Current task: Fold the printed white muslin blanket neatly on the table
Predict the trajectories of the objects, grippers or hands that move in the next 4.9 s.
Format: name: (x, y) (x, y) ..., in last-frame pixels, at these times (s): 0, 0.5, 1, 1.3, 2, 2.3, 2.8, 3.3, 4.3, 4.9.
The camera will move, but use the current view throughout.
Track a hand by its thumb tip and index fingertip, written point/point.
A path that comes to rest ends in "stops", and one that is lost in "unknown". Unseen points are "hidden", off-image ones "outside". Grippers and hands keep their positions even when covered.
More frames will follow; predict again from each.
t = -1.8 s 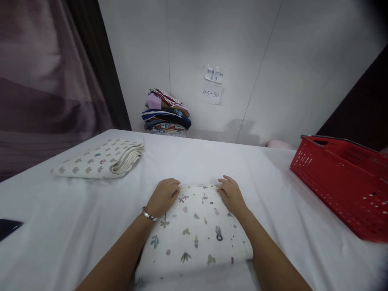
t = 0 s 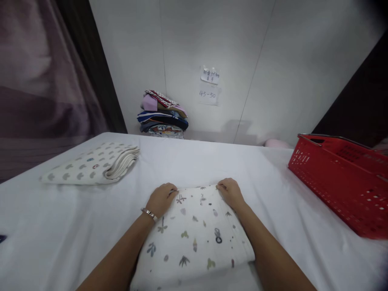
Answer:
white muslin blanket with plant print: (195, 231) (194, 232) (195, 232) (195, 233) (195, 232) (195, 232) (195, 232) (192, 229) (197, 225) (195, 223)
left hand: (177, 191)/(177, 193) (176, 190)/(175, 194) (176, 190)/(174, 193) (176, 190)/(175, 193) (176, 189)/(174, 194) (176, 190)/(174, 194) (170, 188)/(168, 193) (170, 187)/(169, 192) (192, 206)/(185, 188) (219, 189)/(223, 186)
right hand: (218, 186)/(218, 188) (218, 186)/(217, 188) (207, 191)/(204, 189) (206, 190)/(204, 191) (209, 185)/(209, 188) (203, 191)/(202, 189) (206, 188)/(202, 190) (178, 216)/(178, 195) (230, 186)/(228, 183) (228, 190)/(225, 186)

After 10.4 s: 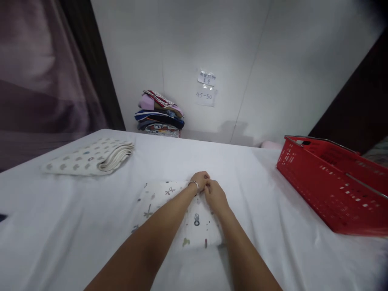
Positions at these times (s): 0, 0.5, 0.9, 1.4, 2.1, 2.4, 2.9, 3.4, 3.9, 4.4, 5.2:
left hand: (208, 181)/(209, 180) (186, 193)/(185, 183) (178, 197)/(174, 182) (178, 196)/(175, 182) (167, 194)/(160, 182) (165, 194)/(158, 181) (177, 201)/(172, 185) (176, 200)/(172, 186) (151, 187)/(149, 182) (152, 187)/(150, 182) (150, 185)/(152, 184)
right hand: (206, 189)/(203, 184) (204, 194)/(204, 183) (202, 194)/(204, 183) (183, 192)/(191, 180) unknown

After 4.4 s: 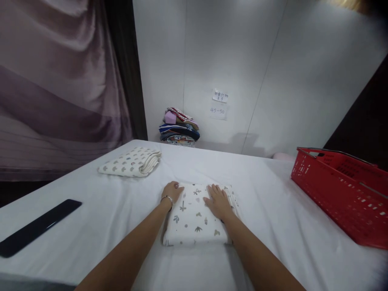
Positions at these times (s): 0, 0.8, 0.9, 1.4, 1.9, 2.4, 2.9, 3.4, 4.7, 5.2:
white muslin blanket with plant print: (199, 213) (201, 213) (201, 213) (202, 212) (202, 214) (203, 213) (204, 212) (207, 212) (199, 208) (200, 208)
left hand: (181, 188)/(179, 184) (180, 185)/(181, 185) (181, 184)/(181, 184) (183, 181)/(184, 181) (182, 181)/(184, 182) (202, 201)/(198, 189) unknown

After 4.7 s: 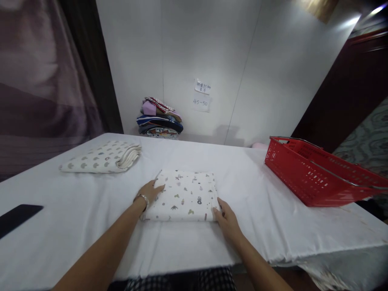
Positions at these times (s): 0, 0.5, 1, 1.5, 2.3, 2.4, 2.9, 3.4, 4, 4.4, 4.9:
left hand: (164, 184)/(157, 180) (158, 191)/(154, 185) (158, 191)/(155, 185) (158, 191)/(155, 185) (158, 192)/(155, 185) (158, 192)/(155, 185) (181, 188)/(181, 178) (183, 183)/(175, 173) (180, 181)/(172, 172) (180, 181)/(172, 172) (163, 184)/(159, 177)
right hand: (216, 209)/(217, 198) (214, 176)/(214, 178) (214, 176)/(213, 178) (212, 176)/(213, 178) (213, 174)/(212, 176) (212, 174)/(213, 176) (185, 190)/(189, 178) (189, 182)/(195, 172) (190, 181)/(195, 173) unknown

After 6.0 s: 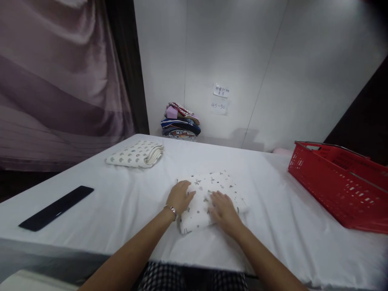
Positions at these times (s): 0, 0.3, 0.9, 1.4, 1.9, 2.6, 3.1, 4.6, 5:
right hand: (212, 209)/(210, 196) (195, 227)/(196, 207) (229, 180)/(228, 176) (228, 173)/(229, 175) (228, 173)/(228, 176) (225, 171)/(226, 174) (223, 170)/(224, 173) (220, 171)/(219, 169) (224, 174)/(221, 170)

